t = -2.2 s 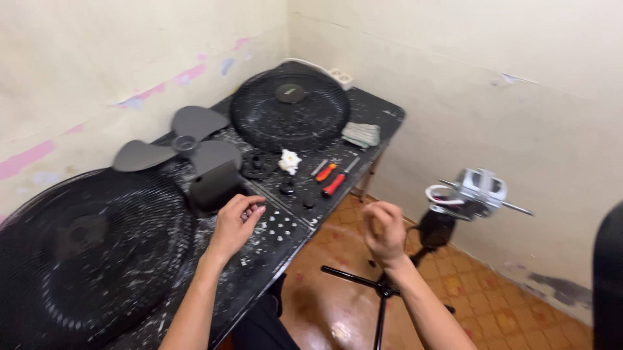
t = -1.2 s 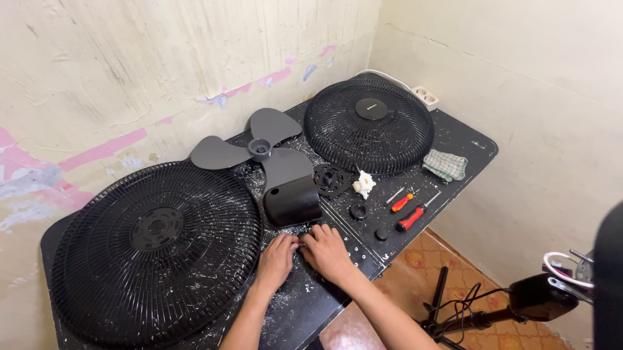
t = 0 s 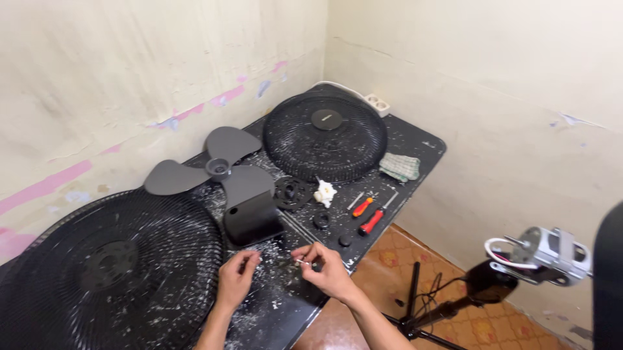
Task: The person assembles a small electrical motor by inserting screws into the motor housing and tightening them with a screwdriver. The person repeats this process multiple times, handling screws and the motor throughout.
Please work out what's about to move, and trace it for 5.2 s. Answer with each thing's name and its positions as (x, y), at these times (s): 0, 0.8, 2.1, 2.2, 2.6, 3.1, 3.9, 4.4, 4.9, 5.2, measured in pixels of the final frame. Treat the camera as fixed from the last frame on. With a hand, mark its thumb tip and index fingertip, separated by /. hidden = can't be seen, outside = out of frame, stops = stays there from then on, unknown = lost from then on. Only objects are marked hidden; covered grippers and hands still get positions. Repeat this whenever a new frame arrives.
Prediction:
long silver screw: (303, 262) (432, 296) (544, 338) (552, 344) (558, 348) (580, 325) (565, 335) (556, 342) (577, 317) (566, 324)
left hand: (255, 256)/(257, 253) (394, 255)/(432, 259) (511, 278)/(593, 295) (510, 273)/(591, 287) (508, 265)/(592, 270) (562, 300)/(606, 303) (555, 300)/(602, 318) (521, 261)/(590, 266) (539, 276)/(611, 293) (539, 278)/(599, 290)
right hand: (300, 264)/(307, 262) (431, 302)/(438, 295) (548, 347)/(557, 339) outside/(563, 348) outside (584, 339)/(594, 330) (590, 344)/(602, 327) outside/(568, 346) (583, 348)/(586, 323) outside/(589, 326)

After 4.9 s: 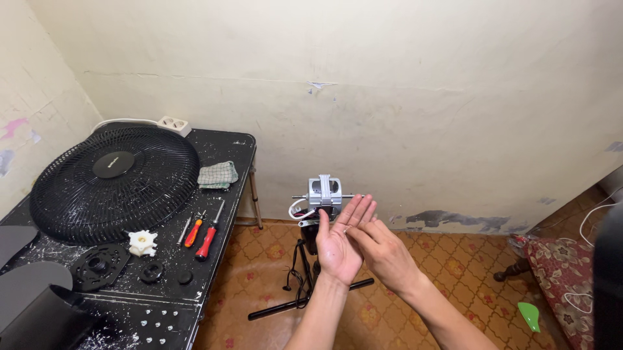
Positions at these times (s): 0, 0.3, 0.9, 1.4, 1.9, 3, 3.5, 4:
long silver screw: (346, 226) (344, 235) (342, 246) (339, 245) (338, 245) (336, 267) (341, 257) (345, 248)
left hand: (319, 210)/(360, 195) (324, 210)/(358, 196) (305, 216)/(349, 195) (293, 219)/(342, 190) (294, 218)/(343, 192) (309, 231)/(350, 218) (310, 232)/(346, 219) (336, 253)/(342, 250)
right hand: (358, 245)/(350, 227) (360, 246)/(354, 228) (361, 244)/(356, 234) (341, 286)/(357, 258) (350, 281)/(355, 260) (358, 263)/(355, 254) (345, 277)/(331, 265) (353, 250)/(348, 245)

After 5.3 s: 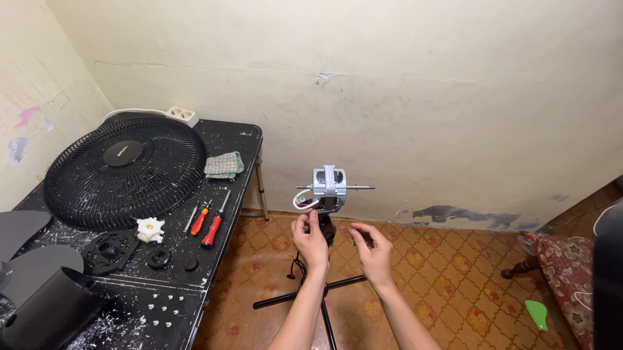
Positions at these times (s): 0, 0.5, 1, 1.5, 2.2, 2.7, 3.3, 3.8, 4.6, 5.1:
left hand: (314, 212)/(314, 213) (318, 219)/(319, 217) (312, 216)/(313, 214) (313, 210)/(313, 208) (315, 212)/(314, 211) (317, 209)/(318, 210) (319, 209)/(321, 209) (313, 209)/(315, 208) (318, 209)/(320, 209) (328, 218)/(326, 212)
right hand: (354, 232)/(353, 226) (345, 222)/(342, 217) (340, 217)/(338, 214) (341, 217)/(338, 212) (341, 217)/(338, 212) (346, 216)/(343, 211) (359, 206)/(357, 201) (352, 207)/(350, 202) (353, 206)/(351, 201) (356, 204)/(354, 200)

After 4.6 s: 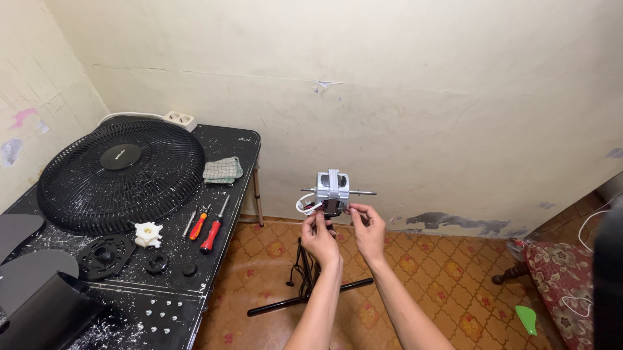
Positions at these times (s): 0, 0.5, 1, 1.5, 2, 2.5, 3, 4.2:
left hand: (319, 214)/(321, 214) (328, 223)/(327, 217) (320, 215)/(320, 216) (321, 214)/(314, 215) (321, 216)/(314, 212) (323, 224)/(318, 216) stops
right hand: (354, 211)/(351, 206) (357, 209)/(355, 204) (354, 209)/(351, 205) (354, 209)/(351, 204) (354, 208)/(351, 204) (355, 211)/(355, 208) (347, 217)/(347, 212) (338, 217)/(338, 213)

